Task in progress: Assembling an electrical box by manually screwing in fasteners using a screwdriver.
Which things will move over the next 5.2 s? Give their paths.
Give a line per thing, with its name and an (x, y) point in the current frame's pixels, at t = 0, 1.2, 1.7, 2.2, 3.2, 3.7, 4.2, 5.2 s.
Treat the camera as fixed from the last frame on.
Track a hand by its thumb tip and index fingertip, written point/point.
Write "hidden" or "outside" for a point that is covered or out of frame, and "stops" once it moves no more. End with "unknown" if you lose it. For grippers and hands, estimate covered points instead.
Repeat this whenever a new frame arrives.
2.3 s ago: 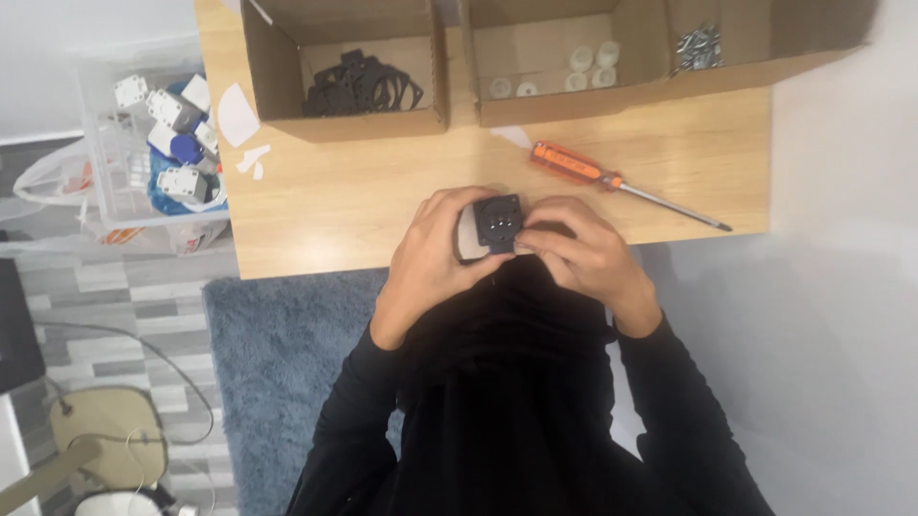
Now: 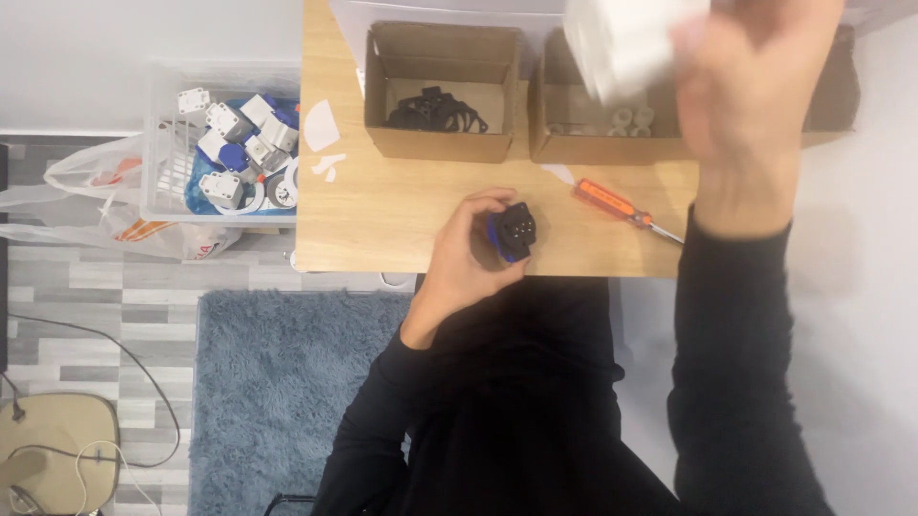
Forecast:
blue-lidded socket with black back: (511, 232) (553, 241) (549, 239) (552, 236) (550, 239) (542, 246) (541, 239) (533, 241)
white electrical box housing: hidden (558, 248) (553, 244) (555, 242) (543, 248) (532, 260) (533, 249) (528, 251)
small white plastic plug: (592, 128) (592, 128) (592, 128) (592, 128) hidden hidden (619, 214) (558, 253)
left hand: (525, 263)/(504, 210) (565, 278)/(568, 220) (565, 275)/(568, 220) (560, 273)/(566, 223) (557, 273)/(558, 224) (565, 281)/(555, 226) (557, 275)/(563, 229) (560, 274)/(550, 222)

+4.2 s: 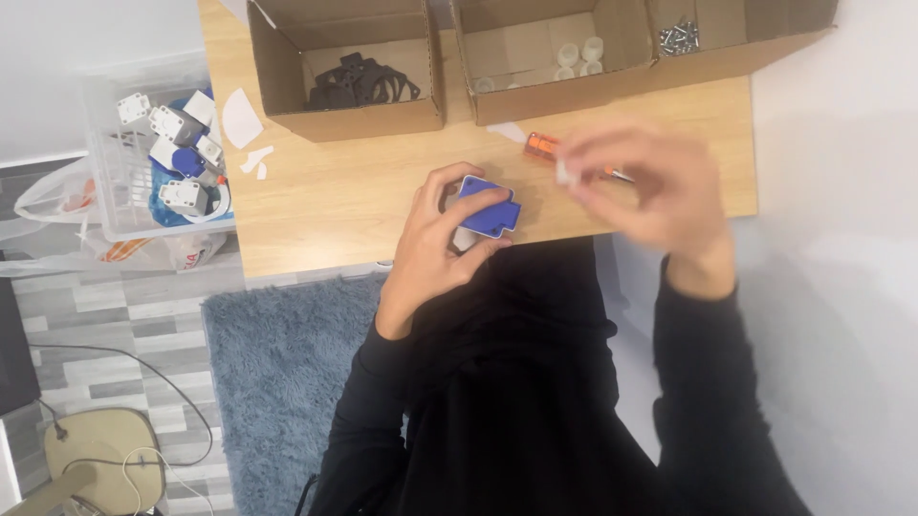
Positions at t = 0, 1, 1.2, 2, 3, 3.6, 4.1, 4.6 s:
blue-lidded socket with black back: (488, 208) (479, 212) (478, 216) (483, 245) (477, 213) (481, 211) (484, 219) (480, 220)
small white plastic plug: (565, 171) (520, 219) hidden hidden hidden hidden hidden hidden
orange-handled screwdriver: (608, 171) (608, 171) (608, 171) (608, 171) (608, 171) (607, 175) (728, 140) (880, 94)
left hand: (511, 244)/(508, 194) (514, 243)/(492, 189) (514, 247)/(492, 197) (503, 251)/(495, 241) (510, 232)/(482, 196) (511, 231)/(487, 190) (509, 241)/(489, 201) (506, 239)/(490, 197)
right hand: (567, 189)/(572, 163) (519, 224)/(520, 215) (516, 228)/(520, 215) (522, 190)/(523, 241) (543, 201)/(559, 180) (564, 182)/(576, 144) unknown

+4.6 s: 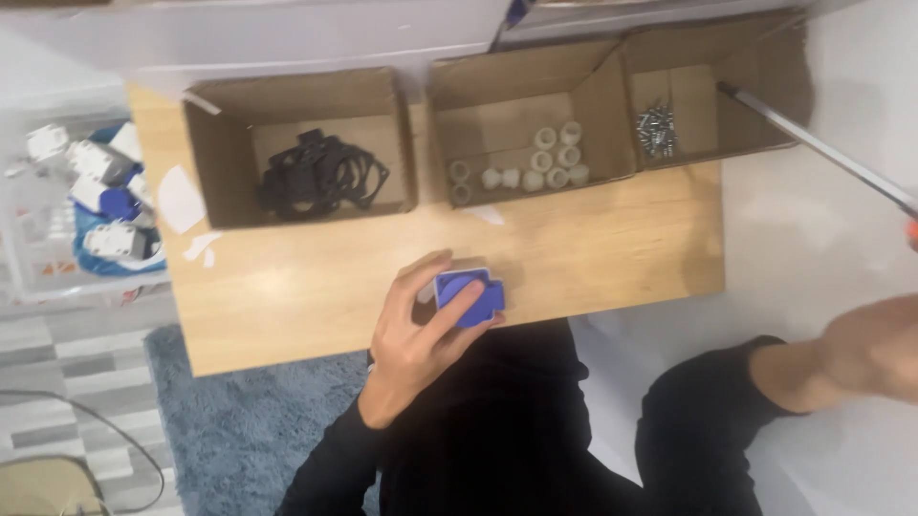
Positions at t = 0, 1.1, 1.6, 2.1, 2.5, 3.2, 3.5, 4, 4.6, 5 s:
blue-lidded socket with black back: (468, 297) (466, 291) (478, 286) (476, 284) (476, 284) (476, 284) (476, 284) (478, 270) (486, 274) (486, 276)
white electrical box housing: (463, 285) (461, 288) (476, 303) stops
orange-handled screwdriver: (882, 185) (892, 216) (758, 376) (690, 404) (699, 390) (685, 366) (679, 343) (688, 318) (618, 320) (565, 293)
small silver screw: hidden (700, 98) (508, 307) (475, 374) (461, 371) (460, 370) (465, 382) (502, 344) (506, 383) (511, 370)
left hand: (496, 314)/(480, 282) (499, 328)/(480, 277) (477, 336)/(456, 302) (472, 348)/(477, 341) (459, 357)/(451, 344) (463, 358)/(459, 345) (467, 368)/(460, 362) (485, 309)/(489, 257) (488, 300)/(499, 261) (498, 307)/(493, 266)
right hand: (914, 305)/(917, 249) outside (903, 472)/outside (804, 460)/outside (813, 442)/outside (770, 389)/(912, 418) (755, 365)/(861, 333) (775, 337)/(851, 321) (643, 273)/(801, 309) (577, 298)/(621, 245)

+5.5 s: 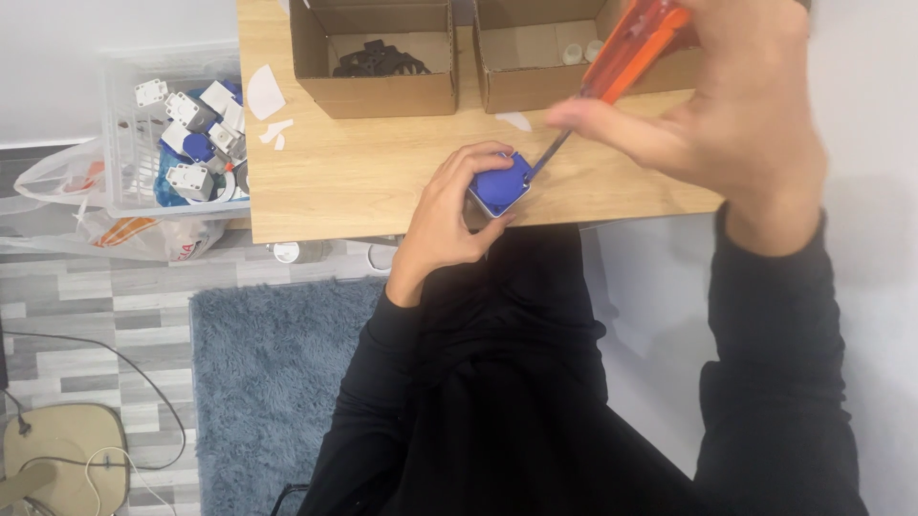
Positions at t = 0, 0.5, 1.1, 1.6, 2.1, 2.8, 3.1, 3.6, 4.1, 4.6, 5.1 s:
orange-handled screwdriver: (581, 107) (582, 122) (584, 124) (572, 129) (577, 126) (572, 134) (574, 130) (573, 136) (576, 130) (573, 124) (566, 134)
right hand: (550, 106)/(617, 2) (576, 127)/(614, 20) (632, 123)/outside (565, 136)/(615, 6) (563, 111)/outside (592, 139)/(613, 16) (545, 109)/(612, 16) (599, 141)/(598, 11) (527, 84)/(618, 9) (593, 131)/(605, 1) (548, 139)/(581, 15)

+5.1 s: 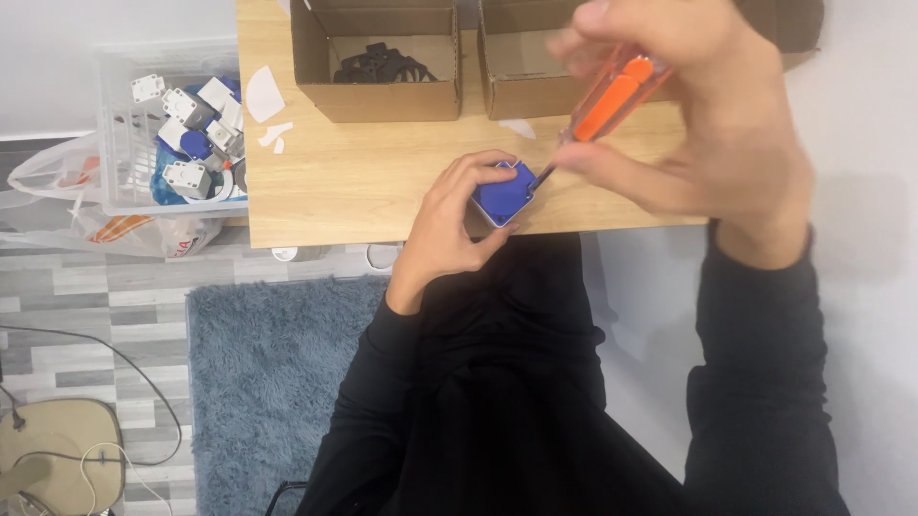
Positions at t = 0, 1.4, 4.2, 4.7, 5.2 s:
blue-lidded socket with black back: (505, 193) (508, 196) (496, 165) stops
white electrical box housing: (496, 214) (501, 205) (494, 184) stops
orange-handled screwdriver: (572, 142) hidden hidden (816, 220) (820, 231)
left hand: (514, 228)/(512, 178) (539, 235)/(508, 178) unknown

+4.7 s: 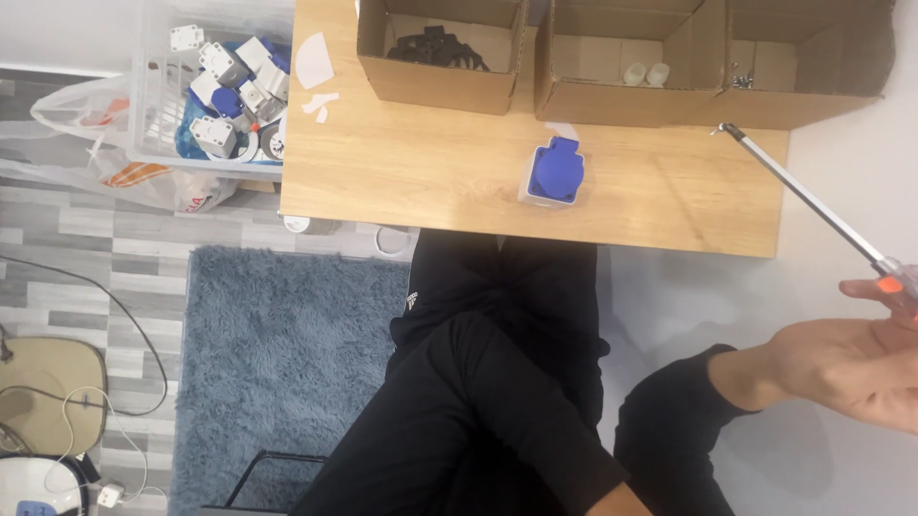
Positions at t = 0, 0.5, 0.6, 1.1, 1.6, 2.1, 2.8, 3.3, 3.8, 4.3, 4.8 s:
blue-lidded socket with black back: (556, 171) (556, 171) (556, 171) (556, 171) (556, 171) (556, 171) (564, 165) (565, 183) stops
orange-handled screwdriver: (882, 267) (885, 278) (886, 289) (839, 307) (758, 300) (734, 290) (768, 165) (750, 156) (725, 128) (740, 151) (716, 146)
small silver screw: (716, 130) (707, 137) (708, 149) (625, 211) (570, 237) (563, 244) (624, 202) (653, 201) (633, 199) (649, 201) (632, 202)
right hand: outside outside outside outside (868, 343)/outside (823, 318)/outside (833, 125)/outside (772, 133)/outside (711, 72)/(845, 11) (772, 153)/(887, 51) (694, 106)/(831, 44)

